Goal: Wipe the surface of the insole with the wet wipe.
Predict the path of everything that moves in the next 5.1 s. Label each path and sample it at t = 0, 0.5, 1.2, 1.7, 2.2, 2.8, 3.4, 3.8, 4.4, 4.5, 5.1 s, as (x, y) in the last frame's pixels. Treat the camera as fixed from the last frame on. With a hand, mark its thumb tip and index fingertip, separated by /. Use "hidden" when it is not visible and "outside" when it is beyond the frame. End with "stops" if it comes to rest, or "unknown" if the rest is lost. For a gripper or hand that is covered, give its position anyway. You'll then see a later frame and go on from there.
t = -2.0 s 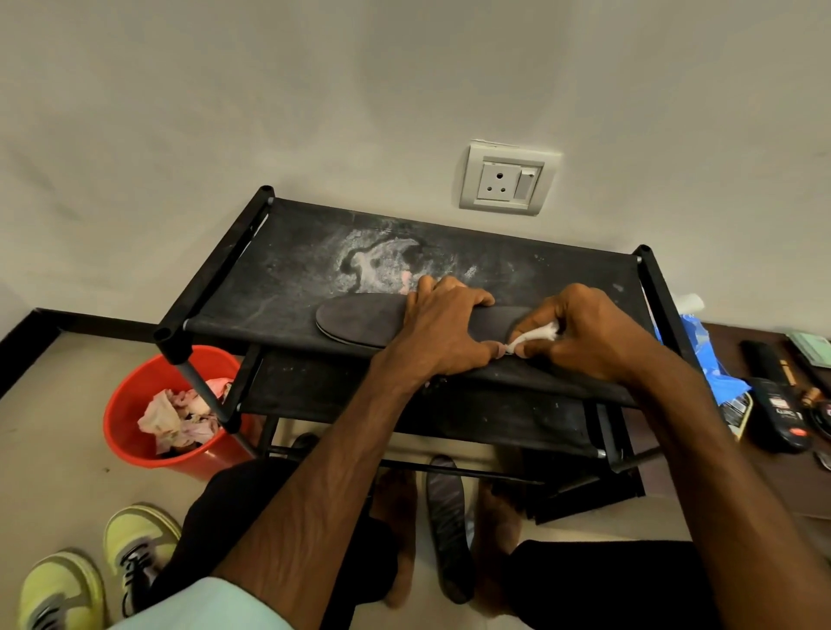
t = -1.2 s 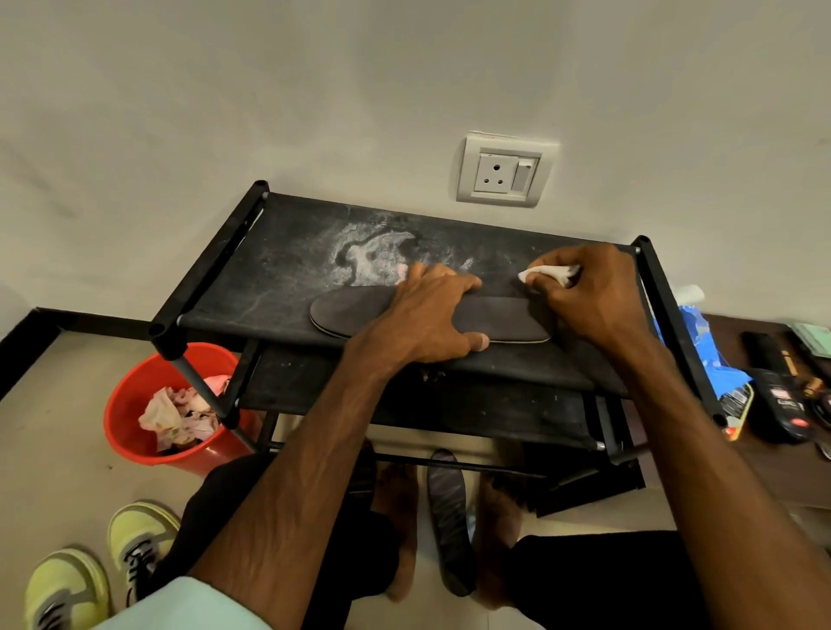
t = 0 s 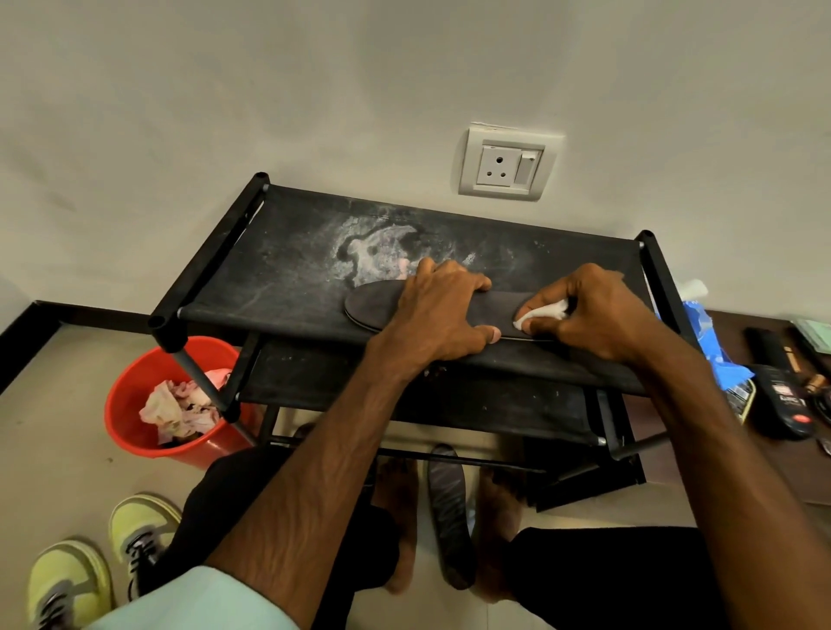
white wet wipe: (543, 313) (539, 317) (521, 298) (524, 310) (515, 287) (515, 302) (547, 267) (540, 280) (510, 278) (511, 281) (524, 318)
plain dark grey insole: (465, 310) (462, 310) (464, 312) (463, 310) (465, 312) (467, 313) (464, 308) (485, 308) stops
left hand: (498, 331)/(488, 275) (497, 331)/(486, 276) (500, 332)/(486, 278) (497, 332)/(486, 277) (501, 333)/(487, 279) (481, 335)/(487, 277) (456, 331)/(448, 264) (480, 335)/(466, 273) stops
right hand: (529, 327)/(518, 315) (524, 332)/(514, 320) (506, 307)/(500, 298) (509, 321)/(500, 314) (503, 297)/(493, 290) (499, 313)/(489, 305) (528, 267)/(525, 260) (524, 284)/(518, 275) (505, 283)/(494, 278) (503, 287)/(494, 281) (510, 333)/(497, 327)

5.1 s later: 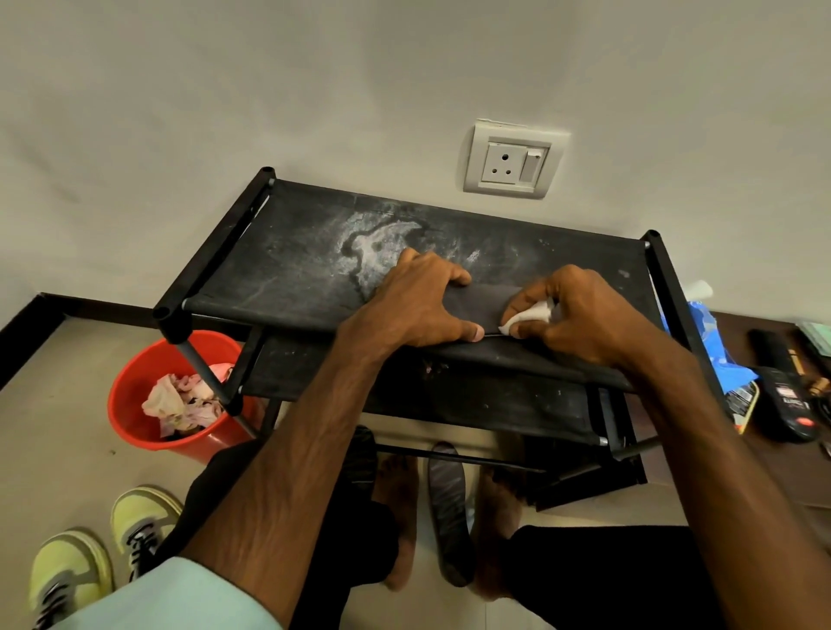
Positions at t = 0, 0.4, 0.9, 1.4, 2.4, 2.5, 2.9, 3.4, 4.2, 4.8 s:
white wet wipe: (528, 316) (509, 286) (511, 303) (511, 311) (490, 275) (491, 282) (504, 313) (511, 301) (492, 271) (505, 315)
left hand: (483, 331)/(467, 272) (482, 331)/(467, 273) (483, 332)/(468, 274) (481, 332)/(466, 273) (482, 333)/(462, 271) (482, 333)/(460, 269) (482, 336)/(463, 267) (463, 333)/(450, 272) (473, 335)/(457, 274) (473, 337)/(456, 274)
right hand: (514, 331)/(501, 324) (500, 299)/(489, 292) (497, 317)/(485, 309) (497, 326)/(488, 321) (479, 282)/(473, 278) (479, 291)/(470, 288) (488, 330)/(478, 324) (490, 312)/(485, 306) (482, 277)/(476, 270) (485, 333)/(476, 329)

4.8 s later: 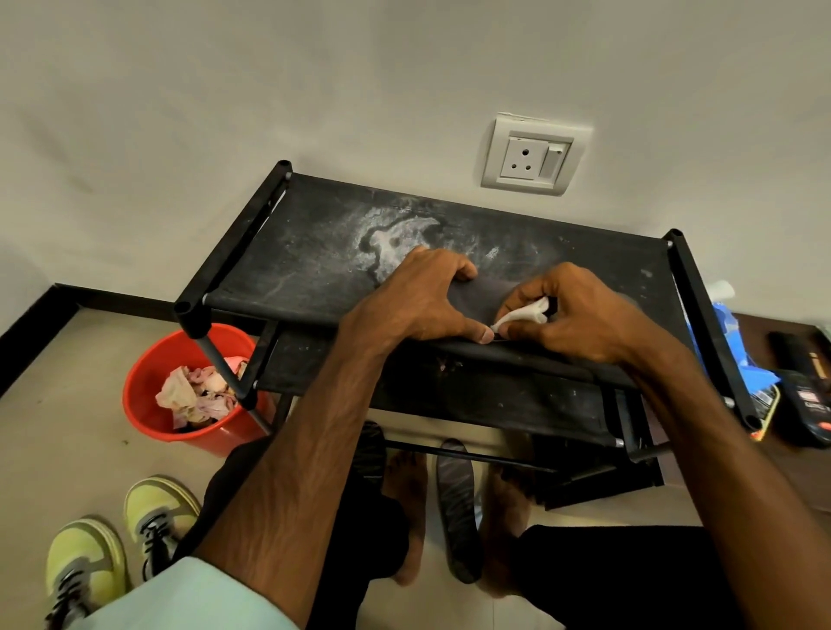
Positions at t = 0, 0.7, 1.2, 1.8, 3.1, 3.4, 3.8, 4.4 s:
white wet wipe: (525, 313) (503, 276) (527, 264) (501, 274) (483, 276) (487, 309) (503, 320) (480, 279)
left hand: (491, 335)/(473, 270) (493, 334)/(474, 271) (463, 329)/(456, 260) (467, 330)/(458, 266) (467, 334)/(451, 255) (468, 337)/(452, 256) (441, 328)/(444, 263) (448, 326)/(451, 261)
right hand: (503, 331)/(495, 326) (485, 285)/(481, 279) (508, 264)/(505, 260) (487, 281)/(480, 274) (473, 283)/(459, 274) (468, 325)/(457, 316) (487, 336)/(472, 330) (463, 288)/(457, 279)

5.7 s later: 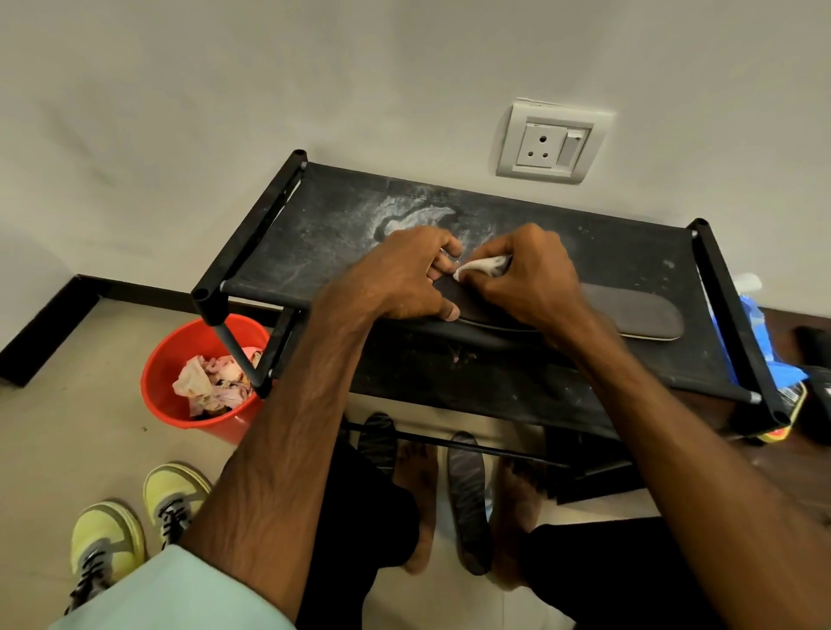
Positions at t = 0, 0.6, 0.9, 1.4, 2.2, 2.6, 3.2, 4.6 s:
white wet wipe: (484, 266) (460, 275) (486, 261) (460, 279) (517, 302) (559, 306) (584, 278) (637, 396)
plain dark grey insole: (557, 304) (557, 303) (558, 304) (553, 302) (544, 301) (548, 302) (550, 296) (524, 303)
left hand: (461, 316)/(462, 250) (456, 320)/(458, 226) (463, 316)/(454, 213) (456, 322)/(458, 225) (458, 317)/(470, 275) (467, 313)/(470, 271) (467, 316)/(476, 239) (563, 483)/(560, 463)
right hand: (466, 270)/(462, 260) (443, 279)/(439, 275) (473, 264)/(467, 254) (445, 287)/(434, 279) (504, 317)/(480, 310) (541, 320)/(525, 311) (569, 288)/(556, 280) (603, 391)/(604, 368)

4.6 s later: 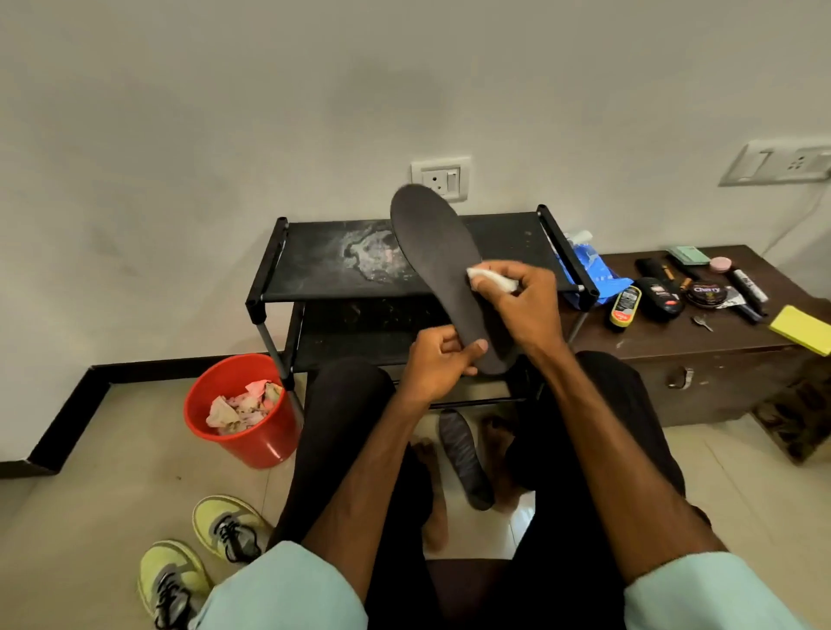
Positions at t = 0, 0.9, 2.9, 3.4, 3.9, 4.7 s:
white wet wipe: (493, 278) (492, 390) (507, 452) (499, 446) (489, 418) (503, 251)
plain dark grey insole: (451, 275) (493, 444) (491, 425) stops
grey zigzag-patterned insole: (465, 459) (465, 459) hidden hidden (461, 445) (471, 243)
left hand: (481, 344)/(480, 338) (468, 474)/(469, 483) unknown
right hand: (478, 280)/(477, 270) (480, 401)/(483, 398) (505, 444)/(508, 449) (494, 438)/(498, 444) (490, 415)/(499, 429) (493, 251)/(494, 240)

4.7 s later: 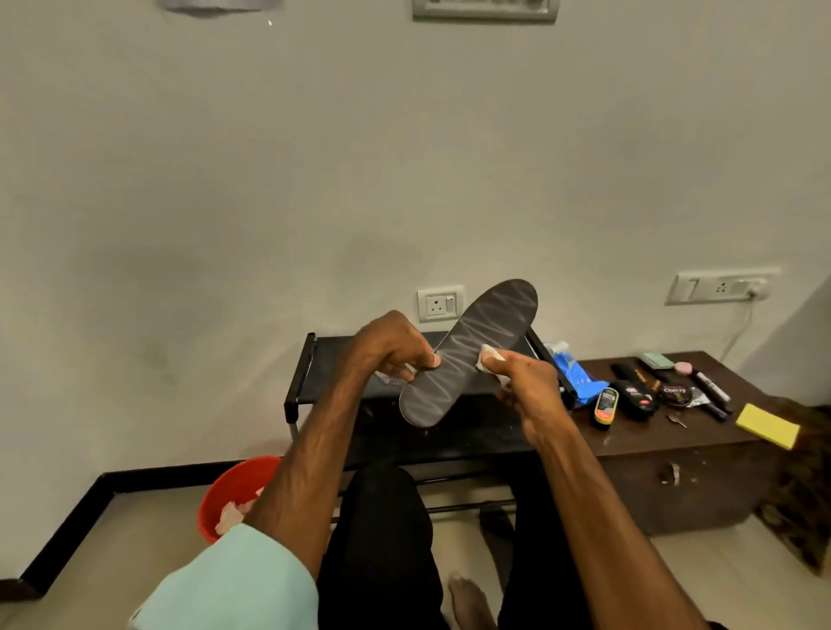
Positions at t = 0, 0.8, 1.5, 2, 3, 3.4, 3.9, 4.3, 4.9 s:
white wet wipe: (491, 360) (487, 303) (444, 342) (435, 351) (430, 366) (429, 369) (428, 367) (428, 369) (434, 359)
grey zigzag-patterned insole: (467, 352) (466, 313) (472, 355) (469, 359) stops
left hand: (438, 363)/(431, 361) (420, 256)/(419, 255) (423, 355)/(422, 359) (440, 377)/(410, 336) (440, 384)/(406, 338) (440, 385)/(406, 340) (441, 385)/(406, 341) (439, 386)/(405, 341) (433, 384)/(402, 341)
right hand: (484, 360)/(484, 352) (474, 307)/(472, 305) (437, 344)/(432, 343) (428, 356)/(421, 351) (426, 374)/(413, 372) (427, 378)/(413, 376) (424, 376)/(412, 374) (422, 377)/(411, 372) (429, 364)/(421, 361)

